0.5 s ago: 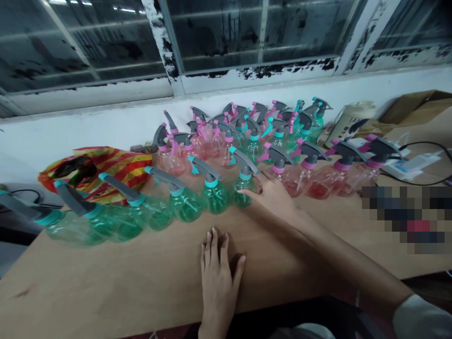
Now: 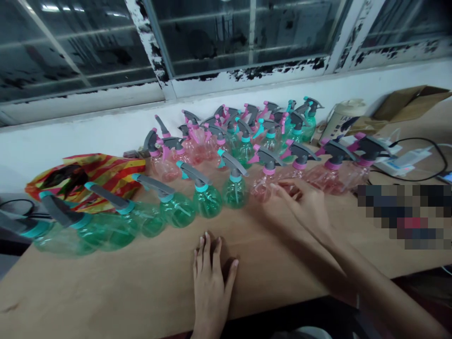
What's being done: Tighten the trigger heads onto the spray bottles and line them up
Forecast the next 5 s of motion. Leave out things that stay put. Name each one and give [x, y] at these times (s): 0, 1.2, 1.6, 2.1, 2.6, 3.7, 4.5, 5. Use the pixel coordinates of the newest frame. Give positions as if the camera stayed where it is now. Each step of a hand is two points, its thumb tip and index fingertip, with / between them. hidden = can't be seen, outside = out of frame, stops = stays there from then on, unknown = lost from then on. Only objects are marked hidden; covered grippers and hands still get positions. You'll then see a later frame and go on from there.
pink spray bottle with pink and grey trigger: [265, 179] [274, 235] [269, 251] [281, 256] [277, 253] [275, 251] [274, 252] [275, 245]
left hand: [231, 260]/[221, 238] [260, 268]/[241, 235] [265, 274]/[244, 239] [246, 268]/[233, 238] [240, 265]/[231, 239] stops
right hand: [274, 187]/[275, 185] [265, 250]/[276, 227] [260, 269]/[261, 225] [272, 243]/[255, 234] [257, 250]/[253, 227] [258, 243]/[252, 224] [257, 242]/[251, 224] [260, 232]/[255, 223]

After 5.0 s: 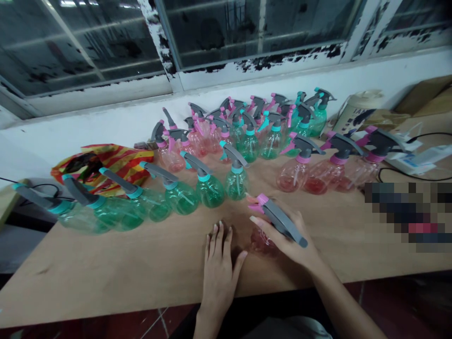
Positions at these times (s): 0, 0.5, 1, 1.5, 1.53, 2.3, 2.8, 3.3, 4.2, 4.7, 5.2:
right hand: [256, 220]/[252, 211] [253, 216]/[251, 207] [254, 221]/[252, 205] [254, 221]/[253, 199] [254, 221]/[253, 199] [251, 217]/[253, 213] [252, 220]/[250, 203] [253, 220]/[247, 197] [251, 219]/[253, 219] [248, 255]/[255, 193] [270, 249]/[274, 229]

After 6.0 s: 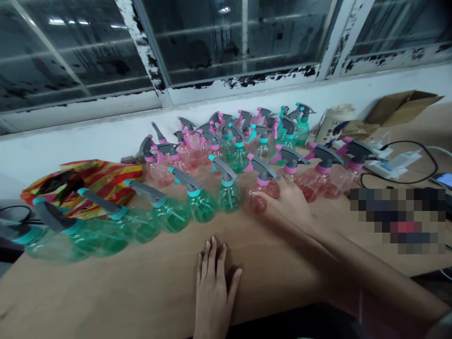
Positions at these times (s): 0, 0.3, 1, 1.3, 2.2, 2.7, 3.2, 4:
pink spray bottle with pink and grey trigger: [287, 173] [287, 173] [287, 173] [284, 178] [267, 256] [258, 267] [256, 263] [257, 262]
left hand: [234, 267]/[225, 245] [233, 267]/[225, 245] [230, 261]/[225, 237] [231, 266]/[224, 241] [266, 290]/[239, 246] [266, 291]/[242, 246] [226, 266]/[214, 243] [228, 267]/[216, 245]
right hand: [256, 191]/[267, 180] [252, 187]/[263, 176] [288, 178]/[300, 167] [282, 178]/[294, 171] [260, 271]/[270, 260] [242, 266]/[239, 236] [245, 250]/[238, 235] [241, 254]/[239, 243]

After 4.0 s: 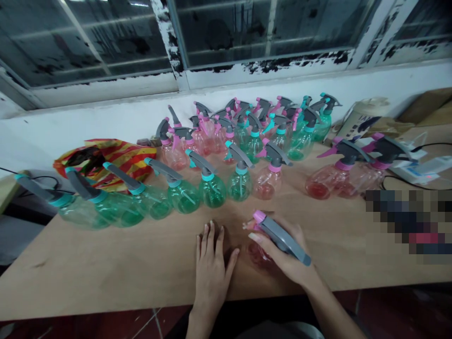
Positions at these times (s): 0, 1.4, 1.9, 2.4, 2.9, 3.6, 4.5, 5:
right hand: [251, 236]/[250, 226] [253, 217]/[257, 222] [255, 222]/[252, 212] [256, 222]/[251, 209] [256, 218]/[257, 223] [257, 222]/[253, 213] [256, 222]/[252, 215] [255, 219]/[254, 220]

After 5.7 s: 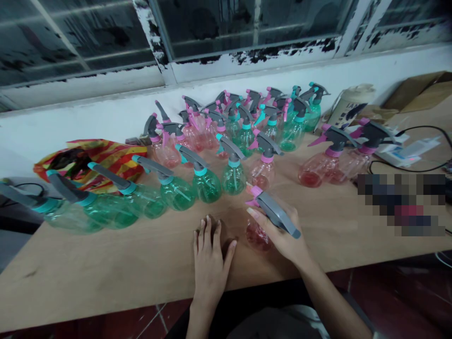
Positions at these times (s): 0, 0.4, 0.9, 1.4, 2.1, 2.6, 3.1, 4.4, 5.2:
pink spray bottle with pink and grey trigger: [263, 226] [262, 226] [263, 228] [263, 227] [262, 227] [262, 229] [269, 229] [297, 178] [292, 164]
right hand: [251, 212]/[246, 202] [249, 212]/[244, 203] [247, 211]/[249, 217] [250, 213]/[246, 205] [249, 213]/[246, 207] [247, 212]/[246, 212] [255, 220]/[254, 204] [297, 178]/[305, 171] [320, 164]/[322, 157]

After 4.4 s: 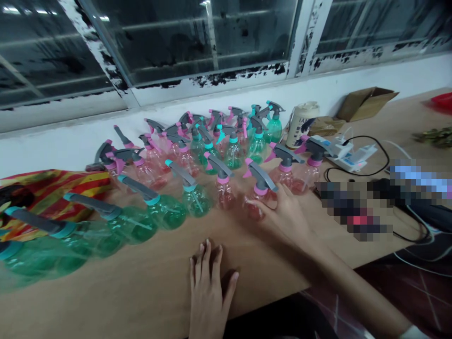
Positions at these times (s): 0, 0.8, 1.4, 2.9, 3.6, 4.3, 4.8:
pink spray bottle with pink and grey trigger: [258, 198] [254, 183] stops
pink spray bottle with pink and grey trigger: [284, 175] [284, 175] [282, 180] [223, 268] [218, 274] [219, 276] [215, 274]
left hand: [229, 271]/[221, 248] [232, 261]/[223, 237] [233, 256]/[224, 231] [216, 299]/[203, 260] [188, 286]/[182, 258] [189, 283]/[183, 256] [191, 283]/[185, 256]
right hand: [252, 201]/[263, 191] [272, 185]/[276, 177] [278, 180]/[290, 171] [193, 269]/[182, 254] [197, 267]/[188, 249] [192, 268]/[191, 259] [191, 268]/[189, 241]

